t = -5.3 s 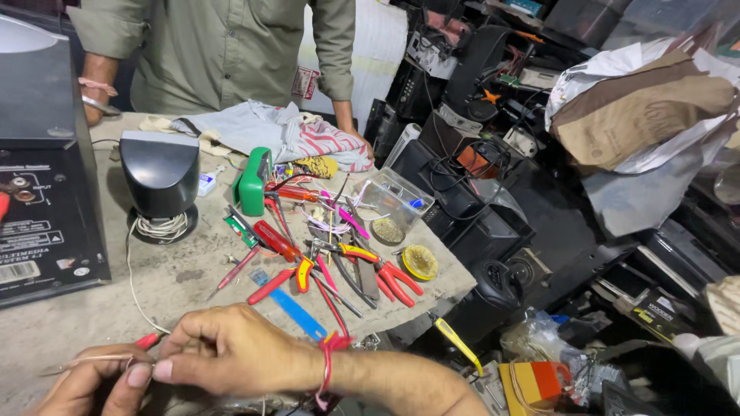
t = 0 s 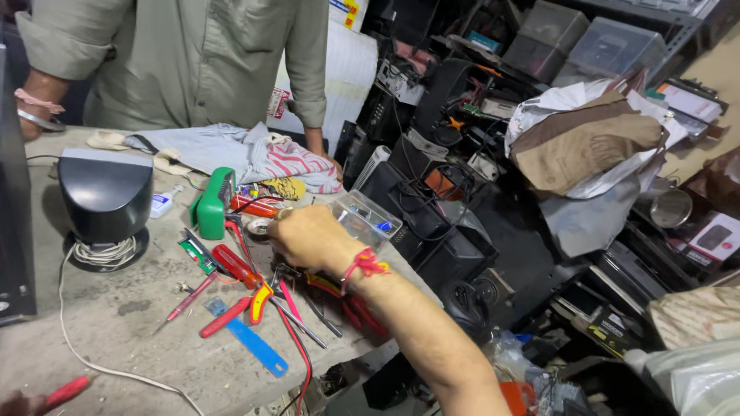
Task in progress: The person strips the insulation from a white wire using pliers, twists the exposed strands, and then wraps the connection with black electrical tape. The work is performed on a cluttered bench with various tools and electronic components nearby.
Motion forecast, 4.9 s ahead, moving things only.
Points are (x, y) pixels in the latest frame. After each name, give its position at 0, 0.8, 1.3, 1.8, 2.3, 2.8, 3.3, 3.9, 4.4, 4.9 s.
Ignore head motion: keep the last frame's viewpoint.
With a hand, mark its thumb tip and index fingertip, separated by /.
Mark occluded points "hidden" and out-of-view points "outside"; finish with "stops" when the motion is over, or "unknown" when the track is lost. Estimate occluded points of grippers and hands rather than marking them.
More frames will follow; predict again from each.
black electrical tape roll: (259, 229) (259, 229) (260, 226) (269, 200) (137, 304) (101, 340) (116, 319) (122, 326) (123, 312) (130, 313)
white wire with red plug: hidden (142, 391) (142, 391) (92, 383) (92, 381) (96, 383) (101, 373) (105, 372) (106, 366) (120, 369)
right hand: (284, 241)/(285, 235) (271, 262)/(273, 256) (279, 236)/(269, 228) (272, 227)/(271, 213) (149, 350)/(140, 307) (137, 344)/(121, 323) (138, 347)/(128, 318) (145, 345)/(136, 324) (127, 353)/(125, 322) (135, 356)/(136, 320)

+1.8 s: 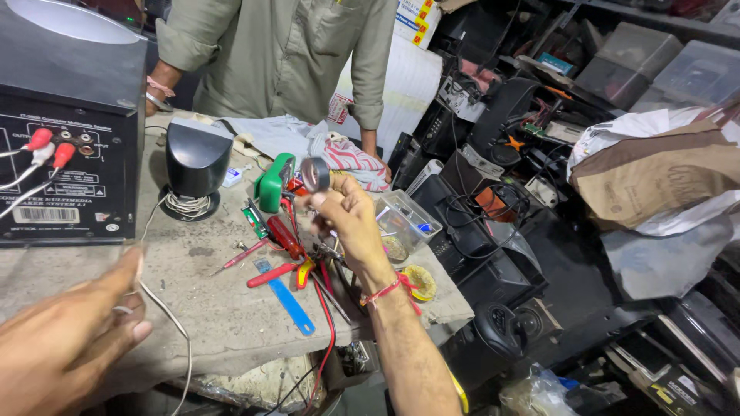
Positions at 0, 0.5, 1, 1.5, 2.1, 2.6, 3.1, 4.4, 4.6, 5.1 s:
black electrical tape roll: (314, 174) (198, 240) (168, 261) (182, 249) (185, 255) (187, 245) (192, 248) (192, 262) (187, 253) (190, 266)
white wire with red plug: (156, 300) (157, 289) (159, 296) (164, 288) (167, 288) (168, 283) (178, 291) (187, 299) (183, 295) (151, 222)
left hand: (140, 324)/(136, 251) (153, 305)/(166, 278) (120, 298)/(139, 281) (139, 303)/(152, 272) (162, 286)/(165, 277) (164, 285)/(164, 277) (176, 289)/(169, 305) (180, 295)/(186, 296) (174, 292)/(166, 303) (172, 298)/(175, 274)
right hand: (314, 198)/(315, 187) (201, 278)/(200, 243) (193, 274)/(184, 250) (193, 276)/(190, 250) (199, 275)/(195, 255) (185, 279)/(188, 254) (190, 284)/(195, 255) (200, 287)/(201, 261) (198, 285)/(197, 259) (203, 274)/(204, 257)

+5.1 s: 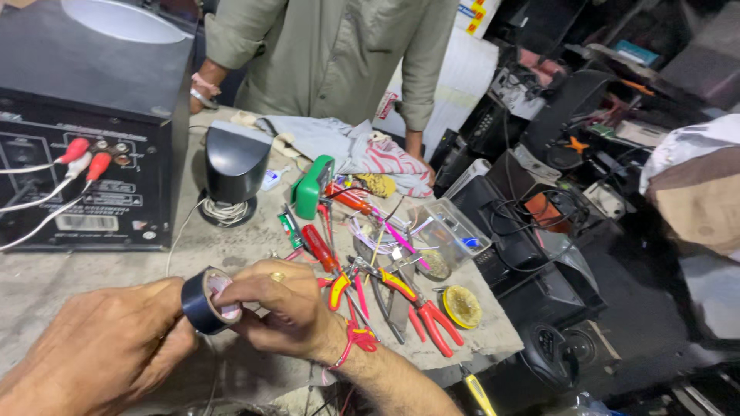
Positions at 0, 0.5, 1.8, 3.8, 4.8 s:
black electrical tape roll: (212, 300) (232, 215) (179, 367) (144, 388) (149, 336)
white wire with red plug: (176, 245) (179, 340) (175, 300) hidden (151, 323)
left hand: (196, 324)/(201, 297) (208, 264)/(232, 229) (153, 305)/(169, 316) unknown
right hand: (226, 306)/(226, 292) (257, 238)/(263, 223) (177, 406)/(189, 372) (173, 399)/(170, 390) (157, 356)/(160, 334)

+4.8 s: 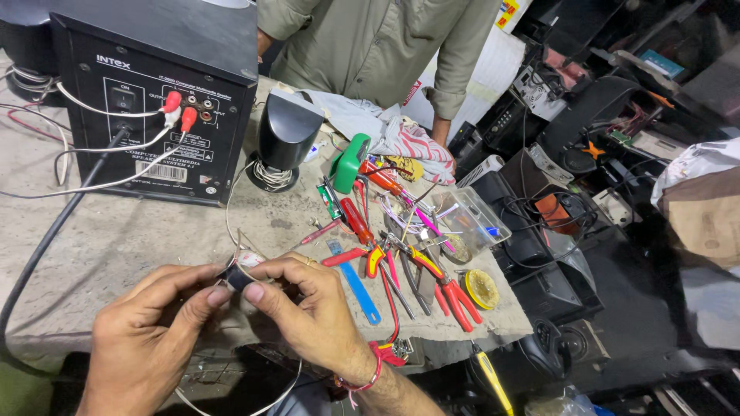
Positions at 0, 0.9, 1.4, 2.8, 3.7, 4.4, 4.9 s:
black electrical tape roll: (238, 276) (236, 277) (230, 274) (230, 270) (227, 296) (240, 291) (229, 282)
white wire with red plug: (239, 266) (229, 255) (225, 250) (227, 294) (236, 294) (233, 300) (224, 294)
left hand: (217, 292)/(221, 272) (214, 294)/(211, 277) (193, 310)/(206, 287) (223, 297)/(213, 294) (217, 325)/(216, 314) (215, 303)/(211, 297) (205, 303)/(203, 301)
right hand: (250, 292)/(247, 276) (244, 299)/(246, 289) (234, 293)/(245, 284) (248, 292)/(255, 248) (244, 319)/(249, 299) (235, 320)/(237, 306) (231, 306)/(237, 298)

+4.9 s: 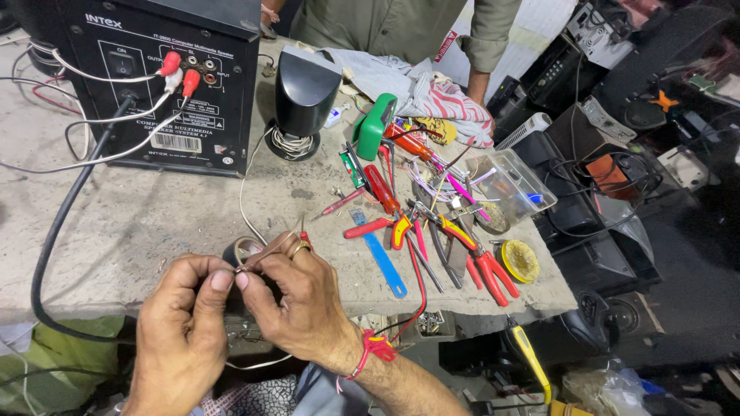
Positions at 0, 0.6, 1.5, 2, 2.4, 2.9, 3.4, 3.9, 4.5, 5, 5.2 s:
black electrical tape roll: (244, 254) (220, 247) (282, 284) (273, 275) (258, 262) (258, 256) (288, 283) (300, 291) (276, 295) (274, 279) (264, 278)
white wire with red plug: (242, 266) (242, 260) (263, 272) (263, 280) (260, 274) (283, 272) (286, 256) (279, 286) (264, 288) stops
left hand: (224, 275)/(223, 273) (227, 283)/(193, 258) (243, 303)/(239, 277) (243, 299)/(239, 290) (248, 292)/(241, 291) (258, 289)/(251, 287) (254, 286)/(248, 288) (252, 300)/(258, 285) (242, 299)/(242, 292) (248, 303)/(236, 303) (248, 304)/(243, 301)
right hand: (247, 278)/(254, 270) (247, 265)/(250, 246) (280, 302)/(288, 255) (259, 308)/(270, 295) (268, 288)/(276, 275) (294, 283)/(259, 251) (310, 294)/(283, 260) (297, 325)/(306, 232) (279, 336)/(285, 280) (272, 313)/(281, 297) (267, 305)/(276, 293)

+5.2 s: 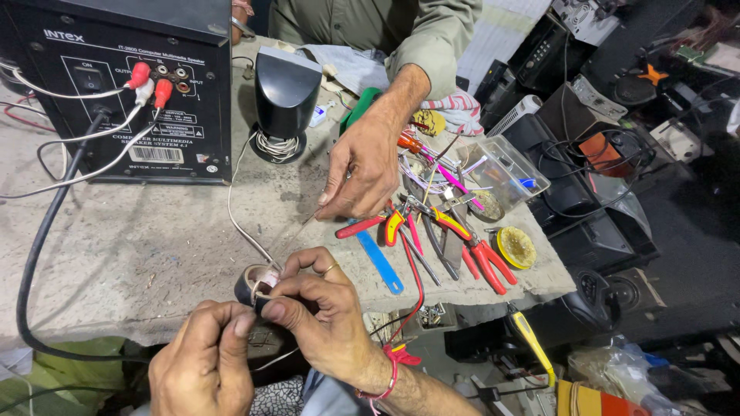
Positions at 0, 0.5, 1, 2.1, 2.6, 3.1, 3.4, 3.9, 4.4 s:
black electrical tape roll: (258, 285) (213, 286) (237, 304) (270, 330) (265, 317) (249, 313) (223, 280) (237, 287) (271, 327)
white wire with red plug: (256, 294) (246, 293) (242, 291) (264, 282) (260, 285) (254, 282) (247, 288) (252, 286) (272, 283)
left hand: (244, 313)/(239, 310) (232, 317)/(220, 319) (220, 316)/(215, 314) (233, 306)/(230, 302) (234, 302)/(231, 300) (227, 307)/(228, 288) (229, 303)/(226, 301) (235, 304)/(233, 302) (241, 302)/(238, 300)
right hand: (263, 313)/(271, 299) (252, 297)/(236, 271) (252, 320)/(245, 270) (269, 321)/(243, 262) (274, 312)/(247, 267) (281, 309)/(233, 258) (251, 307)/(250, 256) (254, 313)/(256, 258) (261, 305)/(257, 264)

